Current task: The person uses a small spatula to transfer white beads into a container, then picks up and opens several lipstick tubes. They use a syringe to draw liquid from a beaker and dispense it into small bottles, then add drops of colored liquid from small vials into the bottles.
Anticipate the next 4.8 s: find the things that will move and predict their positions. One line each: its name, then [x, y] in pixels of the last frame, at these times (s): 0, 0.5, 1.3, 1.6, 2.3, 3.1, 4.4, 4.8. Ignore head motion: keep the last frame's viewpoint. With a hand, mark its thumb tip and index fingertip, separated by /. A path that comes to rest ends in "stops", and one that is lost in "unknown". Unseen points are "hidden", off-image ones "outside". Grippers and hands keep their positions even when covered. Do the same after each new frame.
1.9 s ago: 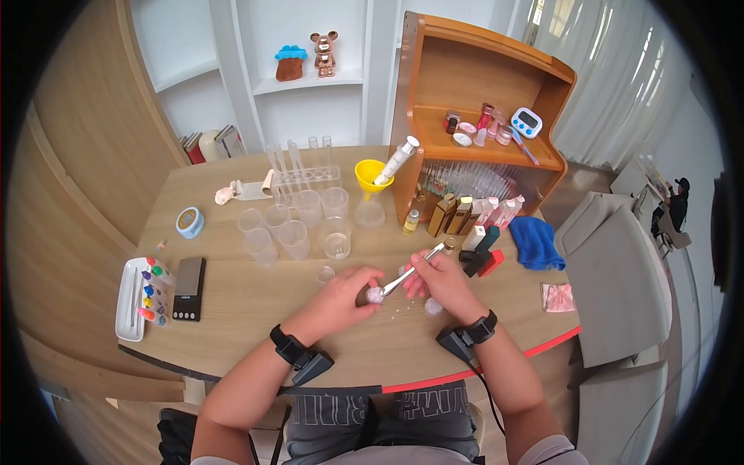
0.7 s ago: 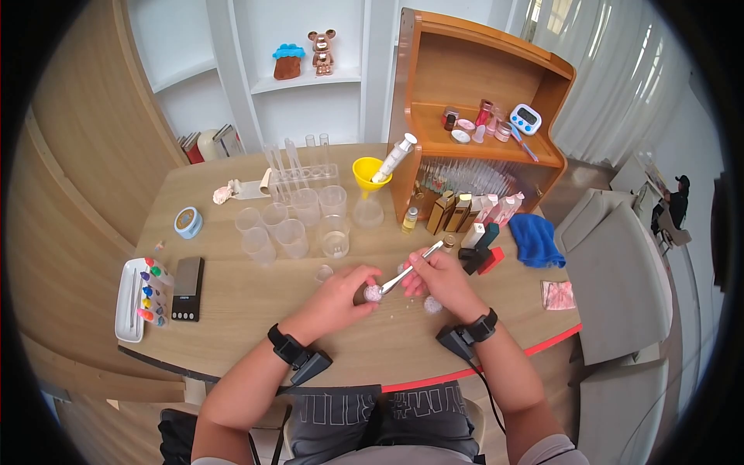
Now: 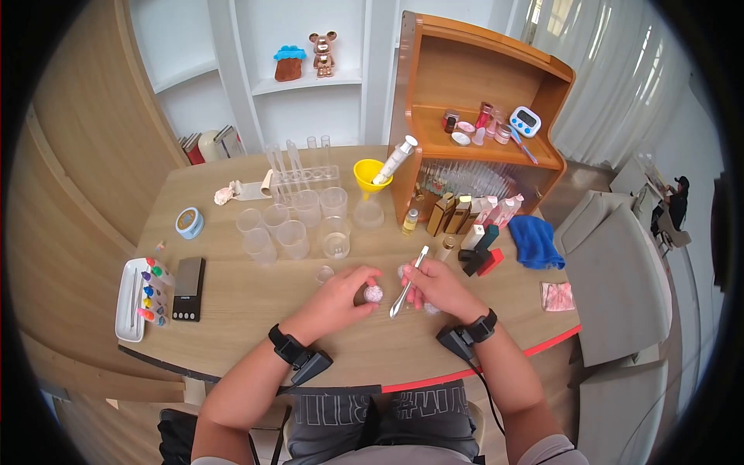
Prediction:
metal spatula: [409, 281] [411, 268] [431, 261] [428, 263] [419, 266] [428, 265] [420, 273] [419, 266]
right hand: [404, 266]/[404, 284] [413, 254]/[405, 269] [432, 242]/[429, 261] [427, 245]/[426, 263] [422, 246]/[418, 263] [426, 245]/[424, 264] [418, 253]/[418, 272] [421, 248]/[414, 266]

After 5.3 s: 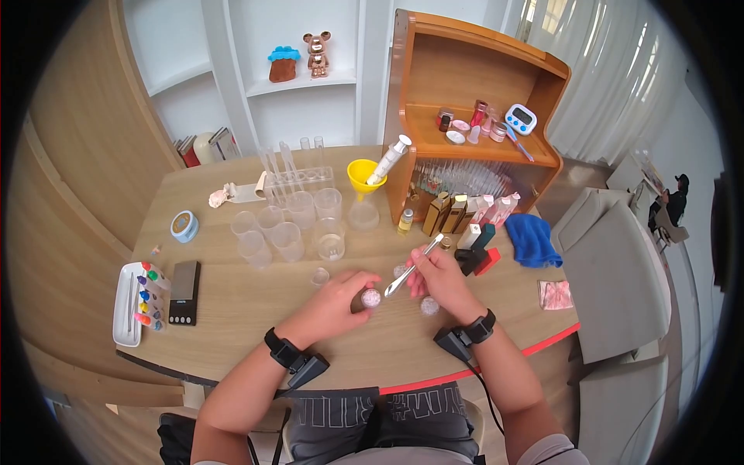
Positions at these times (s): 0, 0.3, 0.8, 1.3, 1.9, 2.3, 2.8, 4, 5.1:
metal spatula: [414, 266] [413, 267] [406, 273] [406, 270] [434, 270] [426, 273] [421, 277] [427, 256] [406, 276]
small clear jar of white beads: [400, 271] [400, 271] [400, 271] [400, 271] [400, 271] [400, 271] [400, 271] [403, 272] [373, 297]
left hand: [371, 313]/[379, 281] [371, 313]/[376, 281] [369, 309]/[376, 279] [368, 308]/[377, 280] [369, 305]/[374, 278] [365, 306]/[372, 280] [363, 306]/[373, 280] [365, 295]/[370, 286] [366, 310]/[380, 278]
right hand: [414, 251]/[408, 266] [412, 253]/[406, 267] [400, 270]/[396, 277] [401, 268]/[396, 276] [429, 243]/[431, 264] [416, 254]/[425, 267] [411, 257]/[417, 271] [420, 249]/[423, 256] [401, 269]/[398, 276]

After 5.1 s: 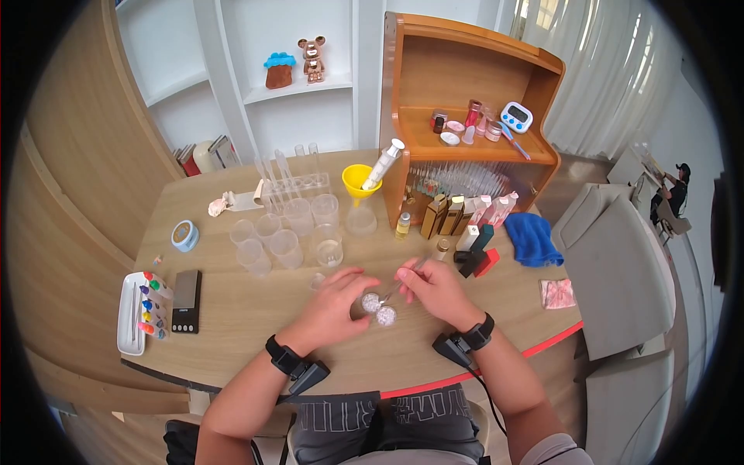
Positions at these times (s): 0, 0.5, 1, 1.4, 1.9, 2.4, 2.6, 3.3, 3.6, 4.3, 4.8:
left hand: [365, 315]/[377, 282] [369, 311]/[371, 281] [366, 305]/[360, 278] [365, 302]/[357, 274] [365, 303]/[356, 273] [366, 306]/[358, 274] [369, 310]/[361, 275] [368, 310]/[364, 277] [366, 310]/[364, 277] [364, 306]/[360, 274] [366, 313]/[366, 282]
right hand: [398, 273]/[396, 280] [402, 272]/[396, 275] [398, 283]/[389, 280] [396, 286]/[388, 280] [394, 288]/[386, 281] [396, 280]/[387, 278] [398, 274]/[389, 280] [406, 266]/[402, 280] [400, 282]/[398, 292] [410, 262]/[404, 276] [411, 258]/[403, 271]

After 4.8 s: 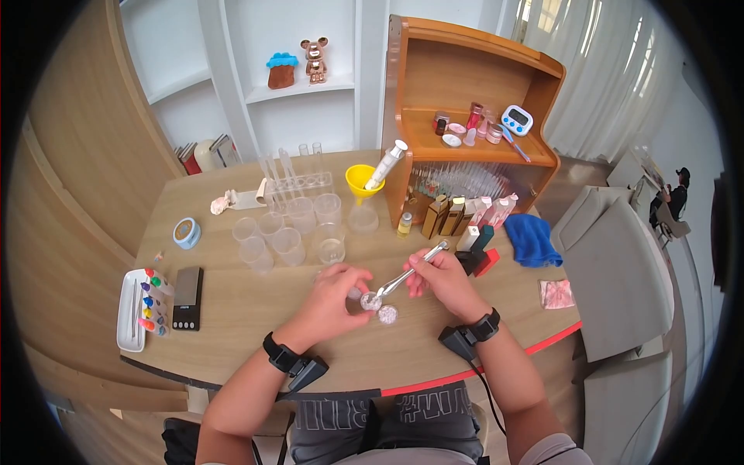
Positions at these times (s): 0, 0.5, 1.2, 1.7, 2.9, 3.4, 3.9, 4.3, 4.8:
metal spatula: [410, 270] [411, 269] [409, 265] [424, 254] [406, 276] [399, 276] [403, 273] [404, 274] [411, 267]
small clear jar of pinkish beads: [353, 292] [353, 292] [374, 279] [396, 264] stops
small clear jar of white beads: [371, 301] [337, 271] [331, 270] [331, 283] [355, 284] [363, 285] [368, 289] [373, 293] [365, 281]
small clear round container: [319, 277] [319, 277] [319, 277] [319, 277] [377, 298] stops
left hand: [368, 311]/[368, 280] [338, 283]/[332, 254] [332, 281]/[327, 254] [331, 292]/[330, 266] [354, 298]/[354, 268] [363, 297]/[358, 266] [365, 300]/[359, 265] [368, 303]/[361, 269] [363, 295]/[353, 261]
right hand: [412, 257]/[405, 270] [412, 257]/[404, 269] [406, 263]/[396, 265] [423, 252]/[417, 255] [402, 273]/[395, 275] [402, 277]/[392, 275] [403, 268]/[396, 271] [404, 264]/[398, 274] [417, 255]/[410, 264]

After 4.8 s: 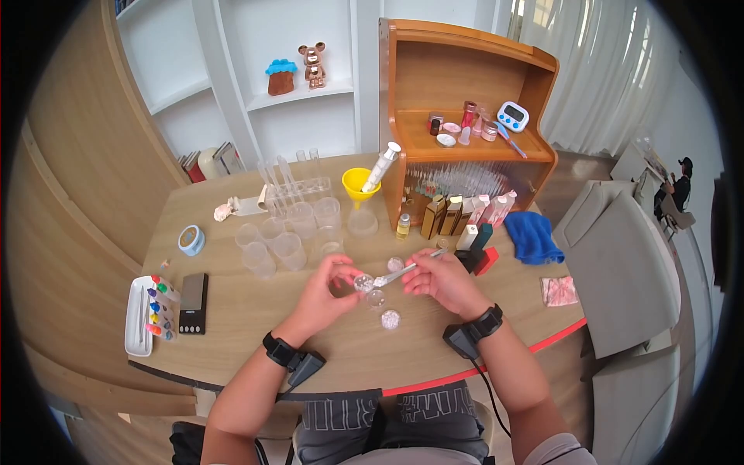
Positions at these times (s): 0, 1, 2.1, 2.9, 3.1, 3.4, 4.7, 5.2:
metal spatula: [409, 267] [401, 272] [395, 276] [400, 276] [400, 274] [410, 269] [400, 276] [399, 275]
left hand: [362, 296]/[352, 263] [362, 298]/[353, 263] [360, 297]/[349, 264] [367, 306]/[357, 281] [368, 305]/[357, 279] [364, 301]/[355, 275] stops
right hand: [415, 255]/[408, 264] [405, 270]/[396, 268] [397, 283]/[388, 278] [402, 264]/[393, 277] [405, 261]/[393, 275] [413, 256]/[404, 269] [400, 275]/[390, 276] [400, 266]/[390, 276]

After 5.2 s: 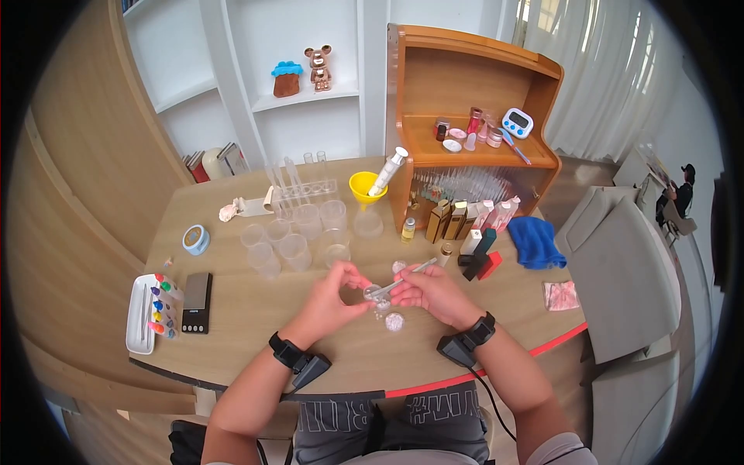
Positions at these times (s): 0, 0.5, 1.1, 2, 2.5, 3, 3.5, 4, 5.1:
metal spatula: [403, 278] [411, 279] [410, 278] [419, 272] [420, 270] [419, 273] [409, 277] [408, 279] [427, 270]
small clear round container: [382, 303] [382, 303] [382, 303] [390, 295] [395, 294] stops
right hand: [404, 269]/[394, 279] [410, 268]/[405, 278] [404, 277]/[401, 283] [410, 268]/[408, 274] [410, 267]/[409, 273] [412, 267]/[411, 275] [406, 275]/[396, 277] [404, 279]/[393, 281] [424, 256]/[417, 268]

